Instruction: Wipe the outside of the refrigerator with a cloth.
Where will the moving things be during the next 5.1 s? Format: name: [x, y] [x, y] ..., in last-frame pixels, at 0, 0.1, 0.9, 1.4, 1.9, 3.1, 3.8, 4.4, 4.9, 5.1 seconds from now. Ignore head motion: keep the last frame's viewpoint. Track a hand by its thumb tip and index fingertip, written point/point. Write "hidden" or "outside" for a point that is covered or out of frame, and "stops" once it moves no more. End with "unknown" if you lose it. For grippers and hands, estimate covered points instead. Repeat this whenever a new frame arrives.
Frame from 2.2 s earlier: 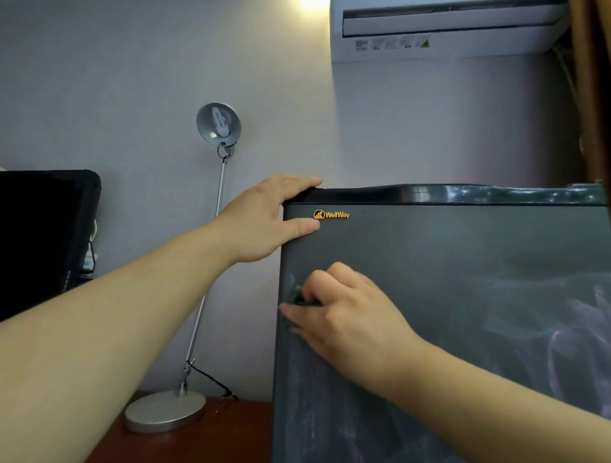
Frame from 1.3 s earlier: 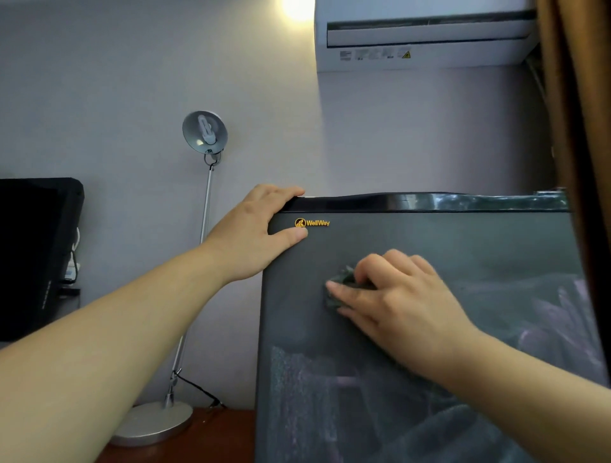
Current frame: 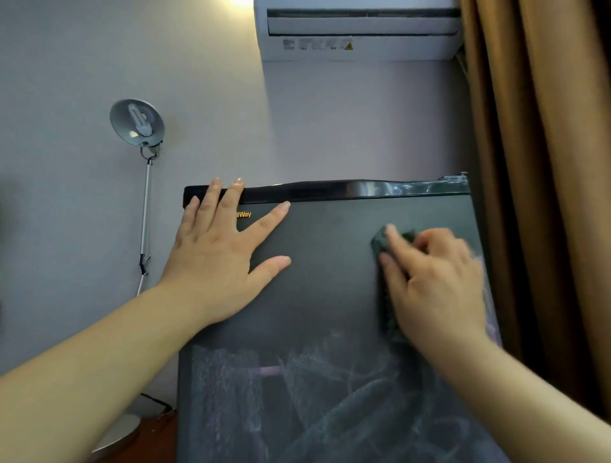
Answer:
green cleaning cloth: [388, 277] [354, 287] [428, 289] [452, 278] [461, 261] [373, 325] [301, 333] [240, 334] [207, 342] [204, 378]
left hand: [286, 253]/[283, 197] [285, 252]/[283, 196] [305, 258]/[301, 204] [357, 272]/[355, 220] [357, 274]/[354, 225] [290, 314]/[300, 268] [230, 321]/[247, 278] [183, 323]/[209, 283] [170, 316]/[201, 280] [164, 324]/[194, 282]
right hand: [387, 255]/[390, 229] [353, 296]/[349, 267] [429, 282]/[423, 252] [449, 269]/[438, 242] [460, 241]/[453, 215] [373, 342]/[360, 317] [306, 349]/[289, 325] [236, 353]/[229, 339] [207, 364]/[194, 343] [205, 402]/[185, 376]

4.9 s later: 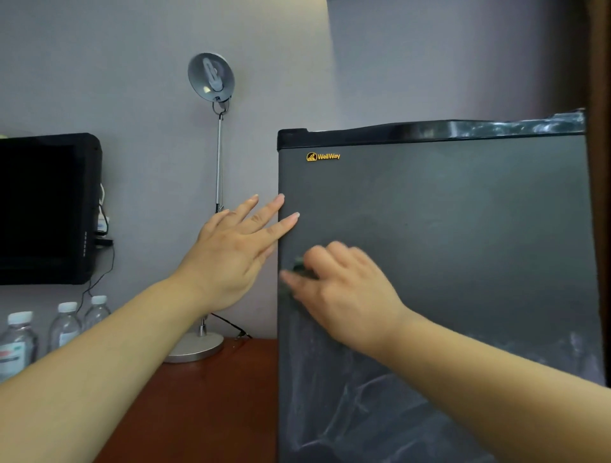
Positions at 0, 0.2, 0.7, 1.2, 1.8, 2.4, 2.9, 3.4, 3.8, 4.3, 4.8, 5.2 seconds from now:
green cleaning cloth: [301, 267] [299, 295] [304, 341] [325, 330] [376, 333] [476, 341] [512, 345] [545, 374] [562, 360] [548, 319] outside [594, 387]
left hand: [271, 243]/[294, 215] [267, 249]/[288, 217] [278, 284]/[292, 239] [284, 295]/[290, 244] [323, 331]/[334, 280] [367, 328]/[376, 276] [383, 333]/[385, 277] [435, 357]/[438, 298] [435, 358]/[436, 299] [423, 360]/[420, 294] [457, 378]/[453, 319] [452, 371]/[457, 317]
right hand: [302, 284]/[290, 267] [301, 313]/[284, 292] [312, 354]/[294, 328] [320, 353]/[326, 313] [377, 351]/[385, 304] [465, 348]/[509, 308] [506, 354]/[543, 314] [542, 385]/[576, 341] [558, 366]/[591, 322] [557, 323]/[572, 282] outside [574, 374]/[591, 362]

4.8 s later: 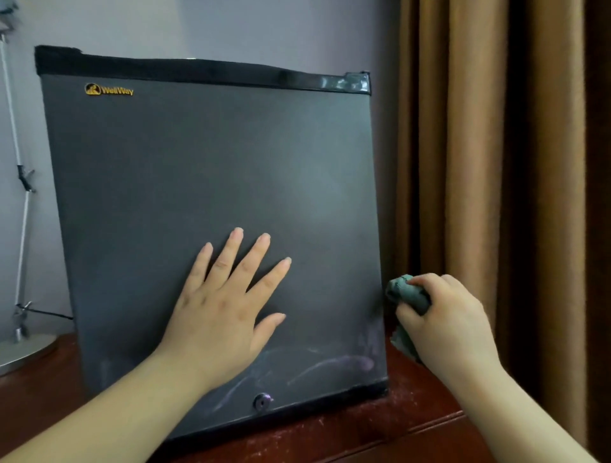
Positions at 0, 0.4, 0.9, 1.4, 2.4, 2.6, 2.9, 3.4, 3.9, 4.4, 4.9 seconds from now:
green cleaning cloth: [405, 305] [372, 297] [363, 367] [366, 379] [338, 402] [337, 384] [299, 373] [248, 424] [218, 406] [187, 427] [150, 438]
left hand: [274, 314]/[275, 263] [271, 309]/[278, 261] [272, 310]/[279, 259] [263, 326]/[271, 274] [225, 356]/[233, 298] [218, 364]/[227, 305] [200, 372]/[210, 311] [169, 383]/[180, 318] [134, 406]/[141, 332] [123, 416]/[129, 330] [92, 437]/[87, 339]
right hand: [402, 304]/[409, 283] [359, 290]/[373, 280] [363, 325]/[377, 329] [364, 360]/[371, 339] [339, 399]/[342, 375] [336, 366]/[343, 346] [300, 355]/[304, 333] [246, 397]/[243, 379] [217, 373]/[219, 359] [182, 394]/[182, 380] [154, 430]/[133, 408]

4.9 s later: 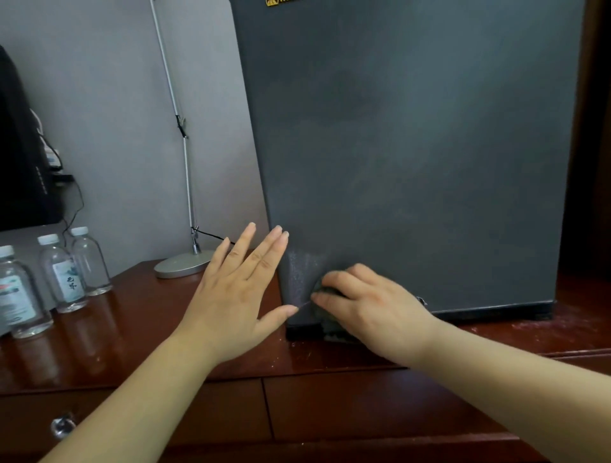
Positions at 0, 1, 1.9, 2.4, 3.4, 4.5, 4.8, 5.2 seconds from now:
green cleaning cloth: [330, 315] [302, 305] [365, 317] [414, 305] [500, 274] outside outside outside
left hand: [296, 304]/[281, 234] [289, 331]/[269, 234] [318, 338]/[305, 240] [322, 339]/[308, 244] [383, 287]/[355, 202] outside outside outside
right hand: [332, 310]/[315, 292] [305, 305]/[290, 296] [367, 328]/[360, 322] [415, 306]/[406, 290] [503, 265]/[509, 239] outside outside outside

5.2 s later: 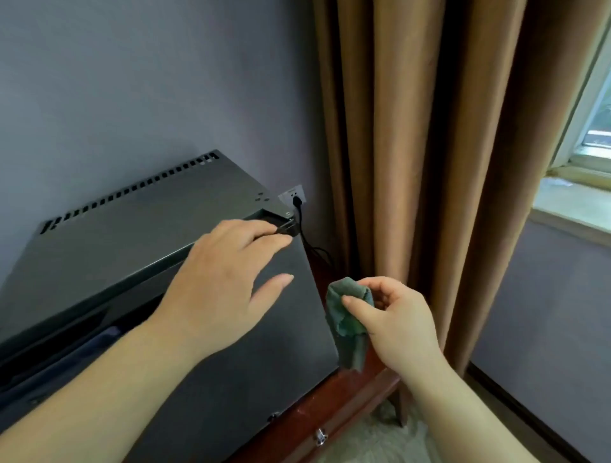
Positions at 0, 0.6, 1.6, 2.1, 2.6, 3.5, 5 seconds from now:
green cleaning cloth: [347, 320] [313, 253] [303, 233] [313, 240] [311, 228] [311, 253] [350, 344]
left hand: [285, 272]/[282, 239] [302, 217]/[302, 195] [299, 214]/[292, 192] [279, 212]/[284, 187] [273, 204]/[273, 174] [282, 205]/[283, 180] [297, 220]/[301, 211]
right hand: [345, 298]/[350, 291] [307, 254]/[306, 244] [305, 239]/[296, 228] [312, 235]/[307, 225] [301, 215]/[297, 205] [306, 248]/[307, 243] [347, 321]/[346, 321]

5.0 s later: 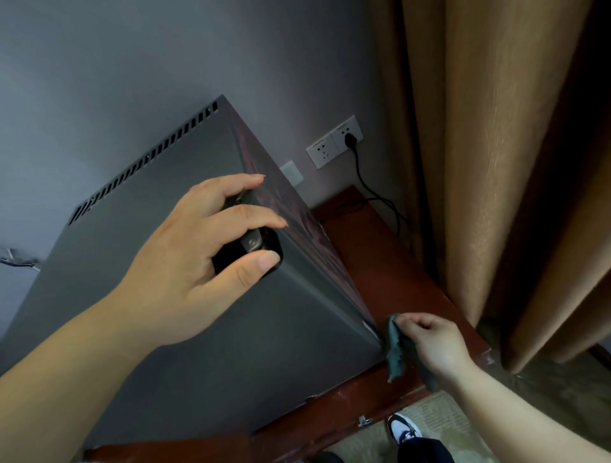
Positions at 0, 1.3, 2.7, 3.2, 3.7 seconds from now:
green cleaning cloth: [399, 349] [394, 366] [356, 336] [319, 287] [289, 236]
left hand: [267, 251]/[285, 223] [267, 246]/[283, 218] [246, 225]/[251, 180] [229, 214]/[244, 179] [224, 211]/[235, 169]
right hand: [398, 318]/[396, 319] [385, 339]/[381, 339] [337, 295]/[339, 284] [308, 264]/[307, 252] [276, 204]/[269, 198]

